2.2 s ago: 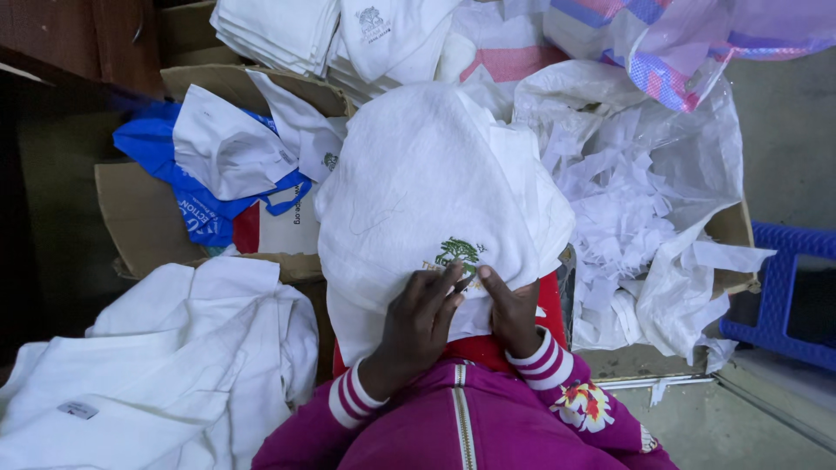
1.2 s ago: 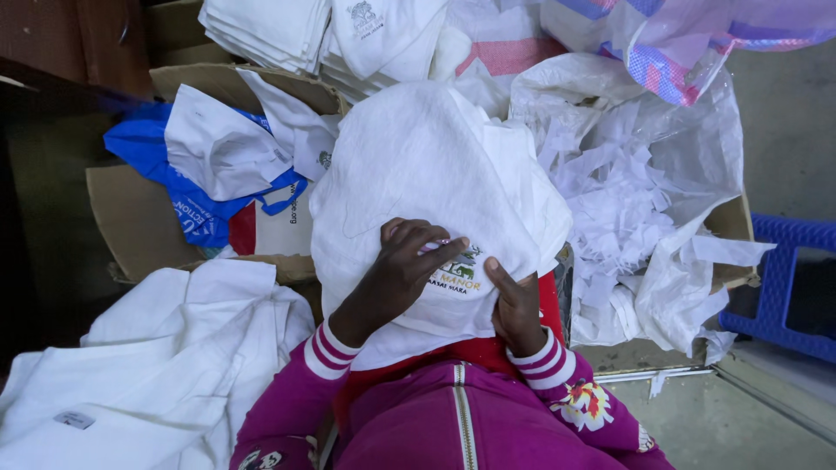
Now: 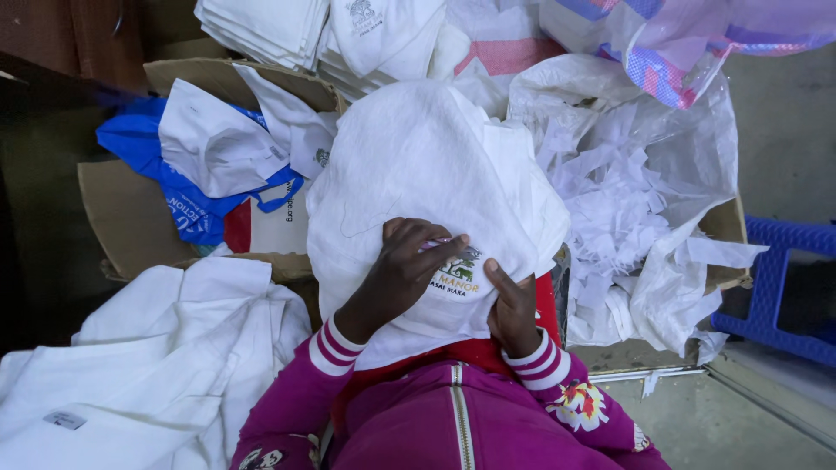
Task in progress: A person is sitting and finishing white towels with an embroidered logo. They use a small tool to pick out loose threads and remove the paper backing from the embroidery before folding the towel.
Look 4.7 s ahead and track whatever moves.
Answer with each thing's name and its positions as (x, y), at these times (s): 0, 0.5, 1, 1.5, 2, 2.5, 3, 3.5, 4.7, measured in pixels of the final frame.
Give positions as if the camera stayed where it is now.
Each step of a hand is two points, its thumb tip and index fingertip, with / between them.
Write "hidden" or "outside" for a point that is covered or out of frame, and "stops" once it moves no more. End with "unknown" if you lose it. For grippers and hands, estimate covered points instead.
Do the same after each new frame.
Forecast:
white towel with embroidered logo: (413, 222) (415, 224) (412, 223) (411, 225) (400, 229) (413, 226) (407, 225) (449, 228) (473, 330)
white towel with embroidered logo: (291, 123) (291, 123) (291, 123) (291, 123) (291, 123) (291, 123) (291, 123) (291, 123) (324, 195)
small thread snips: (439, 242) (445, 243) (442, 247) (429, 232) (338, 190) (360, 211) (381, 232) (400, 251) hidden
left hand: (450, 265)/(469, 251) (452, 264)/(472, 251) (445, 265)/(470, 251) (420, 242)/(435, 224) (337, 212)/(326, 182) (353, 248)/(359, 220) (406, 284)/(427, 263) (405, 252)/(423, 235) (316, 207)/(322, 183)
right hand: (490, 264)/(501, 236) (492, 263)/(502, 236) (491, 267)/(503, 238) (495, 269)/(505, 238) (483, 275)/(488, 296) (486, 273)/(484, 279) (483, 299)/(486, 331) (524, 336)/(514, 314) (514, 360)/(499, 337)

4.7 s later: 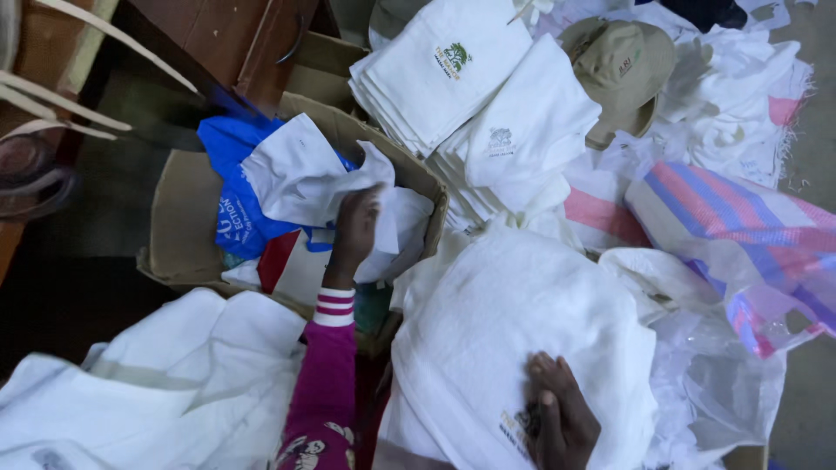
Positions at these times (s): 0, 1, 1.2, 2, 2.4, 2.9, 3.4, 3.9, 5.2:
white towel with embroidered logo: (379, 202) (481, 246) (469, 266) (467, 259) (472, 260) stops
small thread snips: hidden (474, 336) (484, 331) (451, 279) (433, 266) (450, 272) (460, 299) (451, 284) (474, 309)
left hand: (372, 212)/(384, 191) (476, 335)/(485, 322) (487, 346)/(502, 335) (469, 291)/(476, 259) (463, 275)/(460, 277) (462, 284)/(466, 266) (488, 307)/(483, 305) (460, 293)/(468, 276) (479, 319)/(487, 308)
right hand: (550, 395)/(535, 370) (534, 292)/(537, 292) (552, 300)/(564, 287) (529, 264)/(514, 273) (462, 299)/(479, 250) (512, 282)/(500, 292) (484, 279)/(476, 286) (529, 258)/(518, 289) (523, 304)/(533, 319)

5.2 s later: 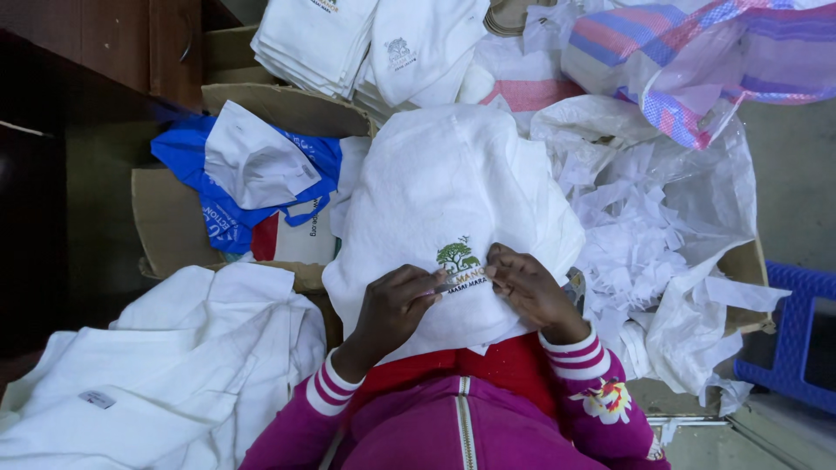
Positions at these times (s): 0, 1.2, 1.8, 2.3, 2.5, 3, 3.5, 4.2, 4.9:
small thread snips: (435, 290) (450, 286) (441, 282) (450, 321) (462, 325) (453, 298) (444, 274) (431, 261) (436, 257)
left hand: (441, 299)/(448, 287) (459, 296)/(467, 281) (457, 295)/(460, 269) (468, 336)/(462, 310) (480, 338)/(483, 313) (428, 270)/(428, 233) (445, 290)/(455, 264) (444, 281)/(452, 266) (443, 280)/(456, 272)
right hand: (487, 280)/(499, 294) (507, 291)/(510, 303) (605, 265)/(602, 275) (543, 326)/(524, 354) (505, 317)/(487, 311) (516, 279)/(505, 257) (498, 268)/(497, 250) (475, 278)/(492, 269) (456, 267)/(483, 272)

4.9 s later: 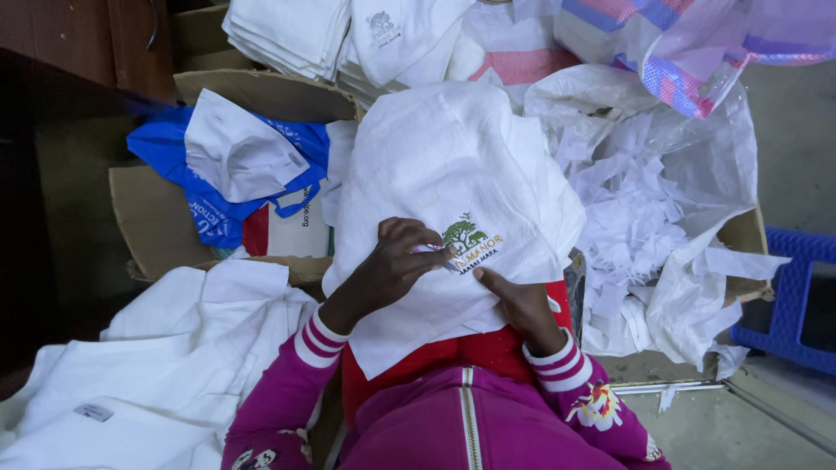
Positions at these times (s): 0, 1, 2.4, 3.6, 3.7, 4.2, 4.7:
left hand: (441, 273)/(454, 265) (450, 266)/(460, 259) (457, 261)/(465, 248) (452, 270)/(461, 251) (452, 270)/(462, 251) (456, 271)/(466, 256) (457, 264)/(465, 254)
right hand: (454, 261)/(482, 263) (470, 269)/(484, 262) (481, 278)/(485, 253) (485, 289)/(478, 265) (485, 290)/(477, 267) (485, 294)/(474, 271) (487, 297)/(472, 276)

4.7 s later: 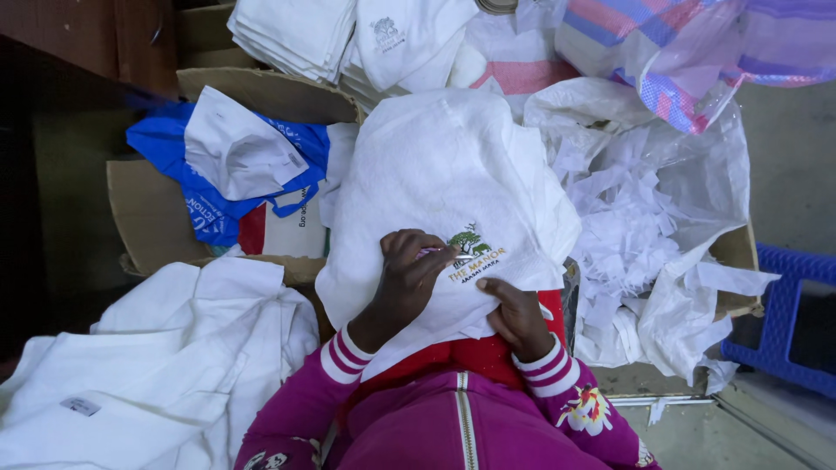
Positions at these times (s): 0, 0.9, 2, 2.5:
small thread snips: (435, 252) (455, 255) (433, 241) (432, 265)
left hand: (452, 268)/(461, 259) (469, 272)/(472, 256) (442, 259)/(436, 239) (436, 284)/(437, 260)
right hand: (481, 303)/(466, 282) (490, 305)/(466, 261) (496, 286)/(477, 251) (515, 273)/(488, 258)

